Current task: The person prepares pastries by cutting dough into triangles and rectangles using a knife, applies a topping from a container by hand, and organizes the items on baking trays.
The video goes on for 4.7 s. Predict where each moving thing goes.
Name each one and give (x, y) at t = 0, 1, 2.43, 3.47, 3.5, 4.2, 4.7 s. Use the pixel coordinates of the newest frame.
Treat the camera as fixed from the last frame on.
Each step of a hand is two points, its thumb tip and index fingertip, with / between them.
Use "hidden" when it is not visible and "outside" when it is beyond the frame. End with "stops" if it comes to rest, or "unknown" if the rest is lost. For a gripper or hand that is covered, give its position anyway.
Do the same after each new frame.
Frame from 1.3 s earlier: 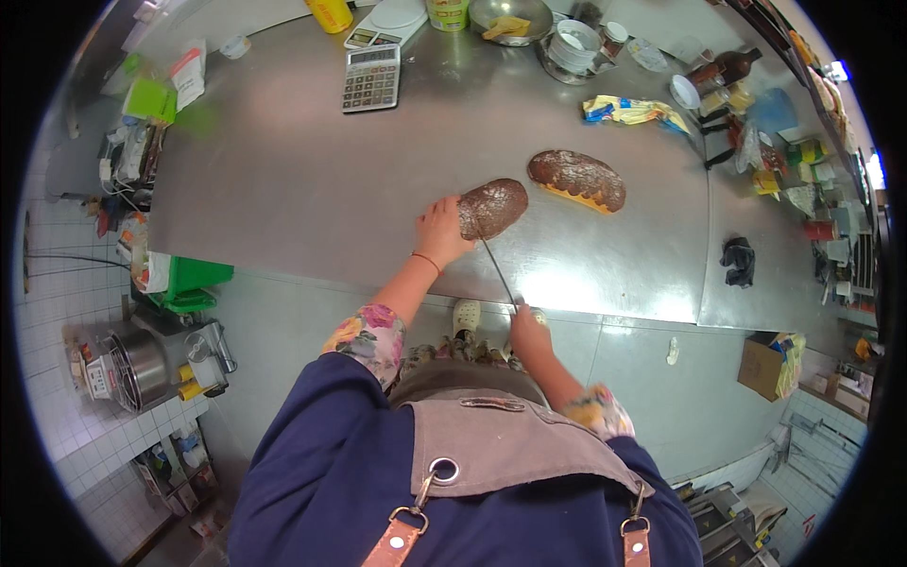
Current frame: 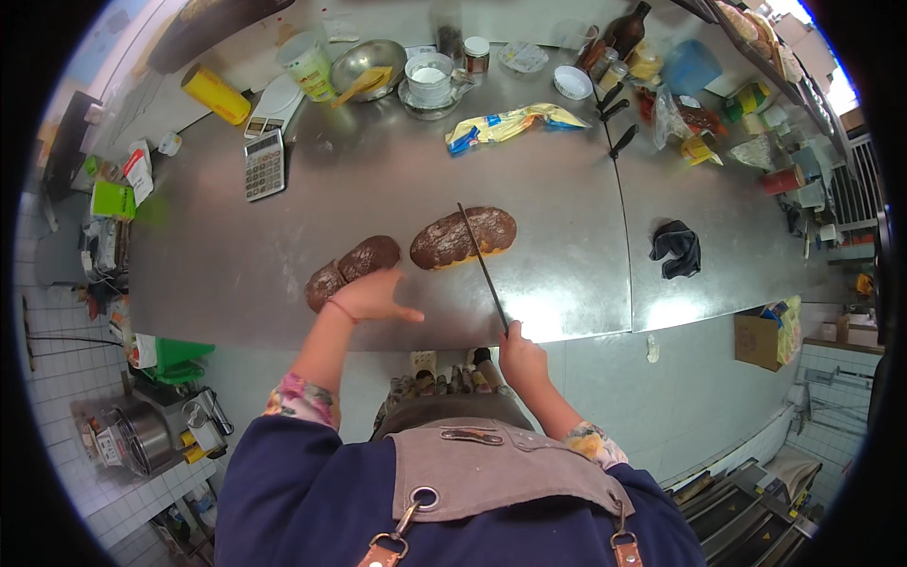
long bread knife with black handle: (485, 274) (483, 272) (595, 353) (680, 272) (680, 271) (698, 286) (701, 301)
left hand: (414, 316)/(405, 277) (464, 264)/(452, 210) (480, 248)/(469, 203) (663, 252)/(664, 254) (662, 258)/(662, 257) (677, 244)/(678, 248) (664, 234)/(666, 238)
right hand: (502, 337)/(515, 335) (497, 336)/(509, 336) (579, 399)/(582, 406) (679, 295)/(674, 302) (677, 294)/(673, 301) (695, 304)/(692, 309) (708, 350)/(701, 352)

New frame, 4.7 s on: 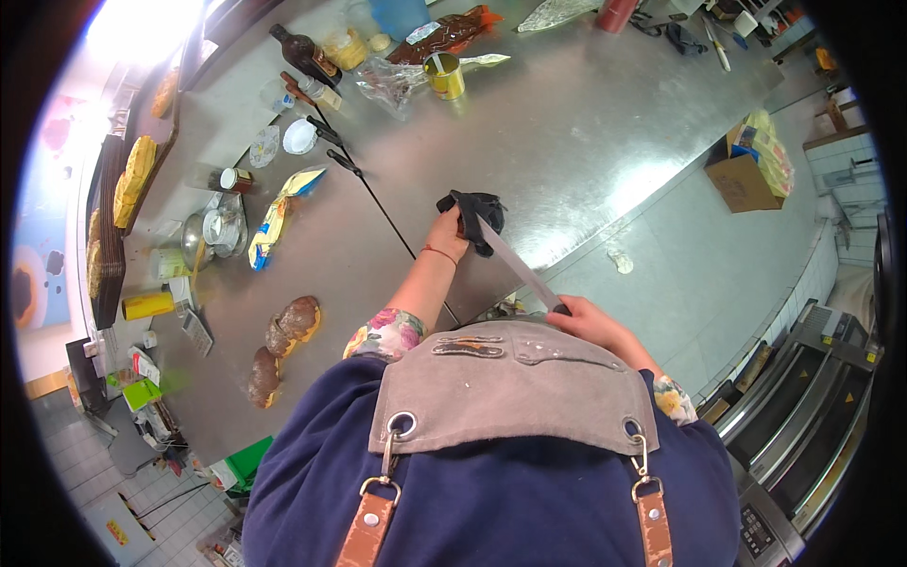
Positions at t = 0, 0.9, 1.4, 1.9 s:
long bread knife with black handle: (513, 261) (445, 208) (489, 242) (580, 208)
left hand: (462, 198)/(468, 200) (470, 226)/(473, 222) (460, 211)/(463, 211) (486, 199)/(478, 196)
right hand: (548, 316)/(548, 317) (494, 261)/(490, 240) (535, 296)/(537, 267) (614, 274)/(619, 250)

